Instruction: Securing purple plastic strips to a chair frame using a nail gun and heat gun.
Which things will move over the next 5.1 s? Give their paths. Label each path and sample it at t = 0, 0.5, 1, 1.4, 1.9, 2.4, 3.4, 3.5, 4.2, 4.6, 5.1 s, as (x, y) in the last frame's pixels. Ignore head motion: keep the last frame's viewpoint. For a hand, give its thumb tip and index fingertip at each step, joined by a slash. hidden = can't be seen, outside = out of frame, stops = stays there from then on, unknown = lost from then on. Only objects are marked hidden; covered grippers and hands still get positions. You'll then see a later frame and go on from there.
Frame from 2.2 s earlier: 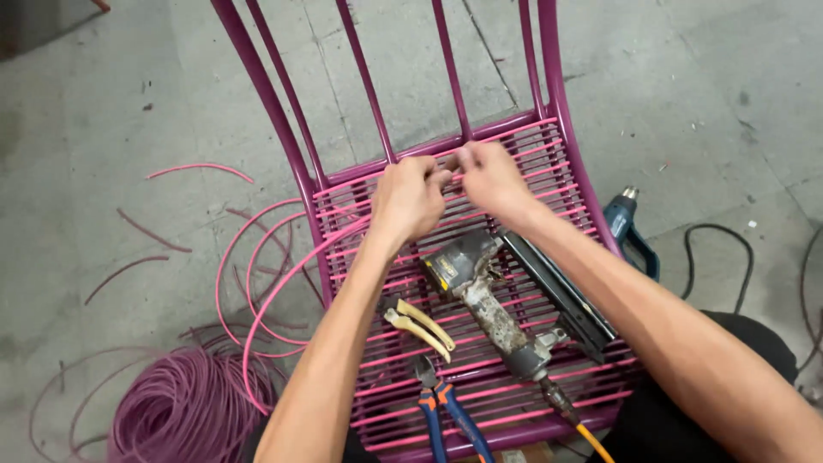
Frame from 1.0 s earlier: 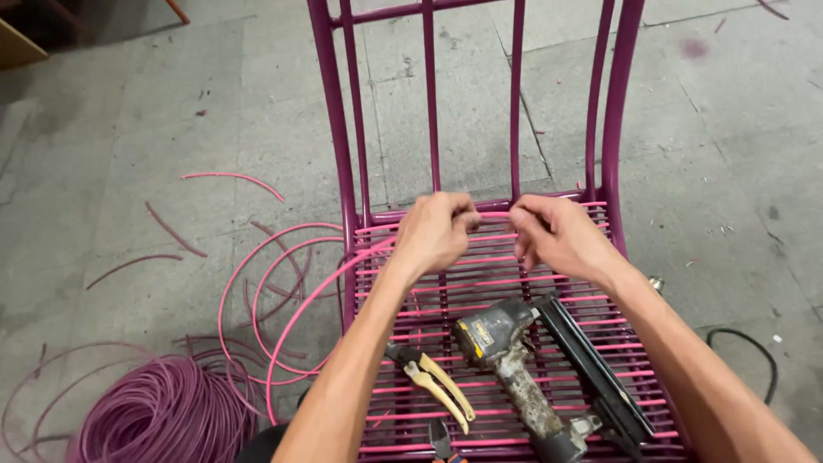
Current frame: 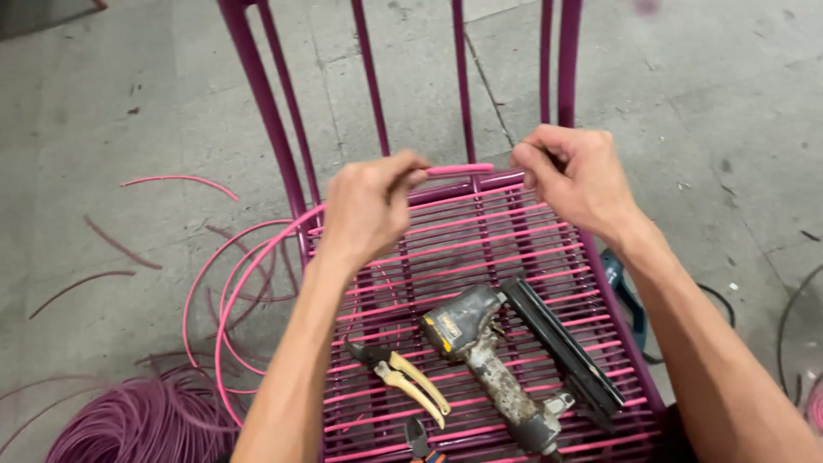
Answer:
blue heat gun: (622, 289) (622, 289) (622, 289) (622, 289) (622, 289) (672, 294) (501, 195) (489, 192) (422, 197) (428, 199) (468, 202)
pair of pink and purple plastic strips: (312, 212) (282, 204) (266, 197) (259, 232) (328, 231) (395, 312) (322, 132) (323, 135) (236, 133) (239, 134) (284, 128)
left hand: (418, 174)/(423, 168) (383, 138)/(387, 136) (374, 122)/(376, 122) (367, 170)/(363, 158) (403, 220)/(418, 198) (492, 322)/(481, 303) (321, 144)/(328, 149) (323, 142)/(331, 145) (241, 121)/(251, 124) (244, 119)/(252, 124) (285, 134)/(291, 129)
right hand: (515, 155)/(516, 165) (507, 165)/(516, 178) (486, 221)/(491, 212) (592, 165)/(585, 159) (610, 331)/(618, 313) (663, 273)/(664, 276) (541, 200)/(502, 241) (528, 201)/(490, 242) (462, 220)/(426, 255) (460, 223)/(434, 258) (501, 213)/(475, 253)

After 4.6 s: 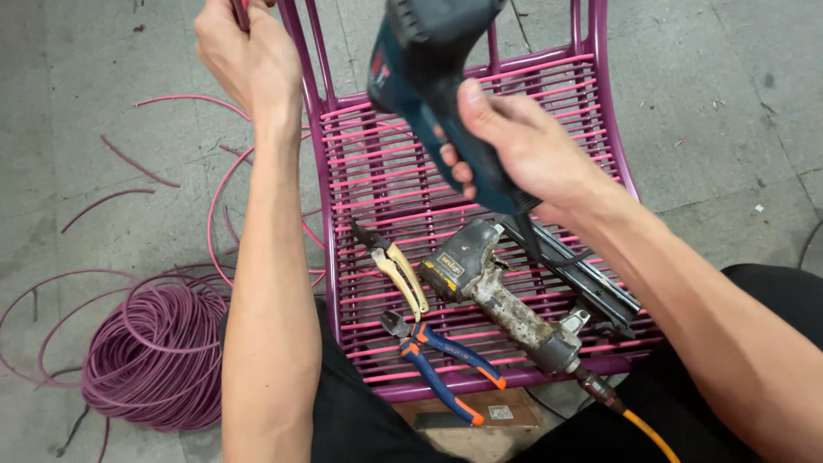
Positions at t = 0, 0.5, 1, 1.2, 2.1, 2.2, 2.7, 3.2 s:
blue heat gun: (437, 84) (477, 82) (607, 63) (624, 39) (536, 41) (505, 48) (588, 62) (688, 66)
pair of pink and purple plastic strips: (242, 15) (288, 17) (394, 100) (391, 112) (302, 30) (302, 26) (344, 52) (408, 124)
left hand: outside/(255, 5) (289, 24)/(295, 19) (376, 124)/(389, 111) (372, 131)/(384, 117) (297, 45)/(305, 44) (296, 44)/(303, 42) (336, 62)/(341, 46) (390, 131)/(407, 81)
right hand: (469, 83)/(441, 138) (512, 69)/(483, 128) (635, 5)/(602, 76) outside/(617, 71) (588, 8)/(521, 74) (562, 14)/(500, 80) (603, 30)/(580, 92) (692, 17)/(657, 48)

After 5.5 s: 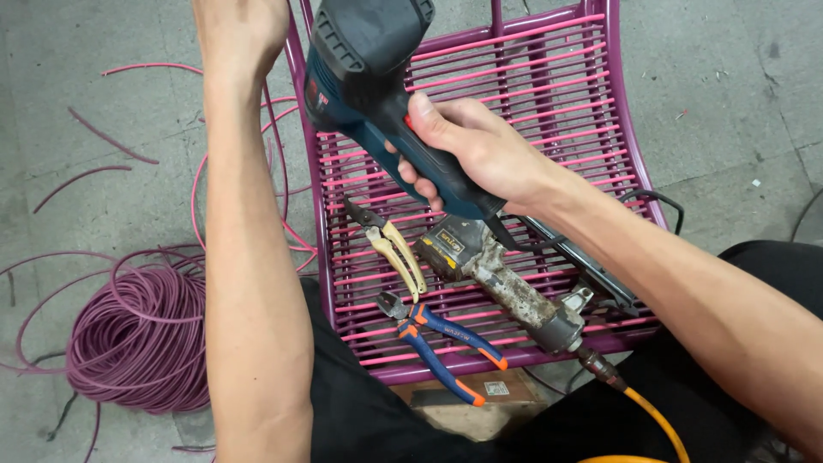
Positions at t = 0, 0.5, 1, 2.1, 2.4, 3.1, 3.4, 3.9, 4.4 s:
blue heat gun: (379, 90) (383, 88) (398, 75) (732, 21) (722, 18) (746, 50) (755, 45) (719, 42) (724, 38)
pair of pink and purple plastic strips: hidden hidden hidden (398, 132) (402, 130) (410, 124) (546, 117) (442, 122) (447, 113)
right hand: (418, 95)/(400, 152) (424, 87)/(403, 150) (441, 74)/(418, 136) (789, 6)/(711, 79) outside/(704, 67) (745, 80)/(715, 110) (696, 99)/(710, 42) (651, 96)/(684, 57) (663, 67)/(680, 57)

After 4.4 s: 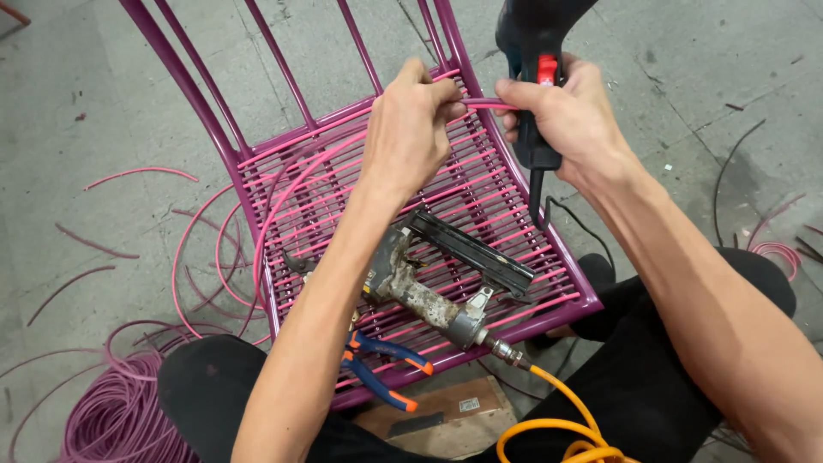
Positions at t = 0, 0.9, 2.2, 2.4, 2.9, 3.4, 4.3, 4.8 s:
blue heat gun: (538, 54) (566, 38) (545, 40) (535, 42) (504, 57) (480, 72) (523, 51) (512, 58)
pair of pink and purple plastic strips: (347, 141) (322, 155) (320, 170) (322, 172) (324, 168) (329, 166) (315, 157) (315, 157)
left hand: (451, 104)/(459, 93) (466, 82)/(469, 90) (375, 109)/(387, 90) (375, 110)/(385, 95) (379, 106)/(387, 94) (383, 109)/(380, 105) (375, 116)/(376, 111) (378, 114)/(376, 109)
right hand: (501, 81)/(516, 72) (516, 56)/(551, 29) (520, 69)/(528, 90) (508, 74)/(518, 99) (486, 89)/(497, 111) (465, 104)/(480, 125) (501, 85)/(513, 108) (494, 92)/(505, 114)

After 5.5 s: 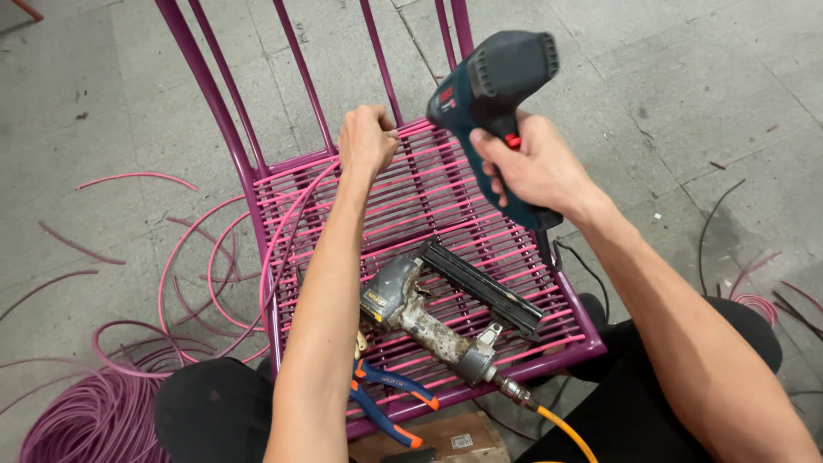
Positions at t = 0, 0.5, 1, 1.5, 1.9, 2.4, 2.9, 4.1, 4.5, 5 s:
blue heat gun: (495, 105) (512, 102) (555, 92) (552, 89) (741, 59) (572, 214) (563, 227) stops
pair of pink and purple plastic strips: (325, 172) (326, 171) (329, 176) (327, 179) (321, 185) (311, 169) (305, 179) (350, 150) (364, 139) (358, 137)
left hand: (392, 134)/(387, 131) (391, 135)/(385, 133) (389, 133)/(383, 130) (386, 133)/(386, 126) (382, 137)/(388, 128) (368, 134)/(394, 114) (374, 126)/(389, 114) (449, 113)/(453, 112) (445, 108)/(447, 108) (445, 100)/(450, 94)
right hand: (475, 136)/(484, 153) (497, 131)/(504, 155) (526, 121)/(531, 138) (523, 112)/(528, 135) (782, 22)/(753, 23) (575, 244)/(581, 219) (492, 123)/(489, 89) (471, 106)/(469, 121) (464, 99)/(463, 100) (468, 95)/(464, 96)

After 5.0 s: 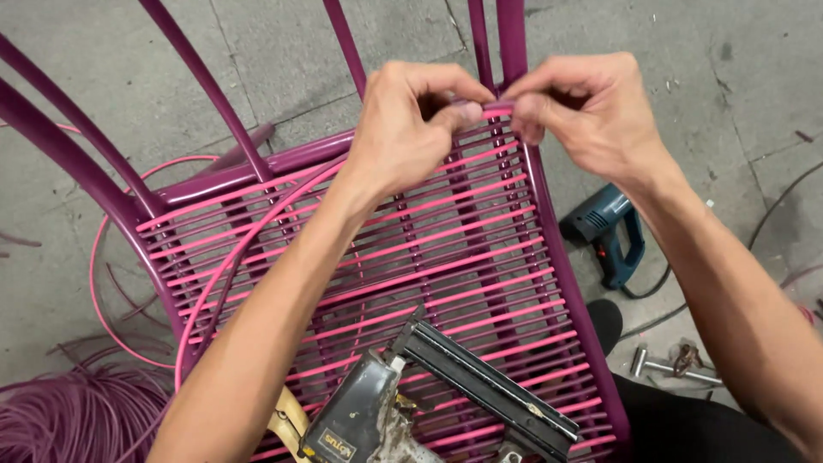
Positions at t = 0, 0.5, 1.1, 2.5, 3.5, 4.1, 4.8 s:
pair of pink and purple plastic strips: (328, 171) (345, 158) (332, 155) (329, 151) (341, 144) (344, 143) (337, 145)
left hand: (473, 110)/(483, 100) (465, 99)/(467, 87) (438, 107)/(454, 94) (458, 97)/(455, 89) (465, 98)/(467, 91) (461, 92)/(470, 86) (458, 94)/(463, 87)
right hand: (513, 98)/(506, 98) (517, 100)/(507, 84) (512, 104)/(495, 92) (500, 104)/(497, 92) (532, 69)/(531, 67) (503, 85)/(507, 69) (504, 85)/(505, 74)

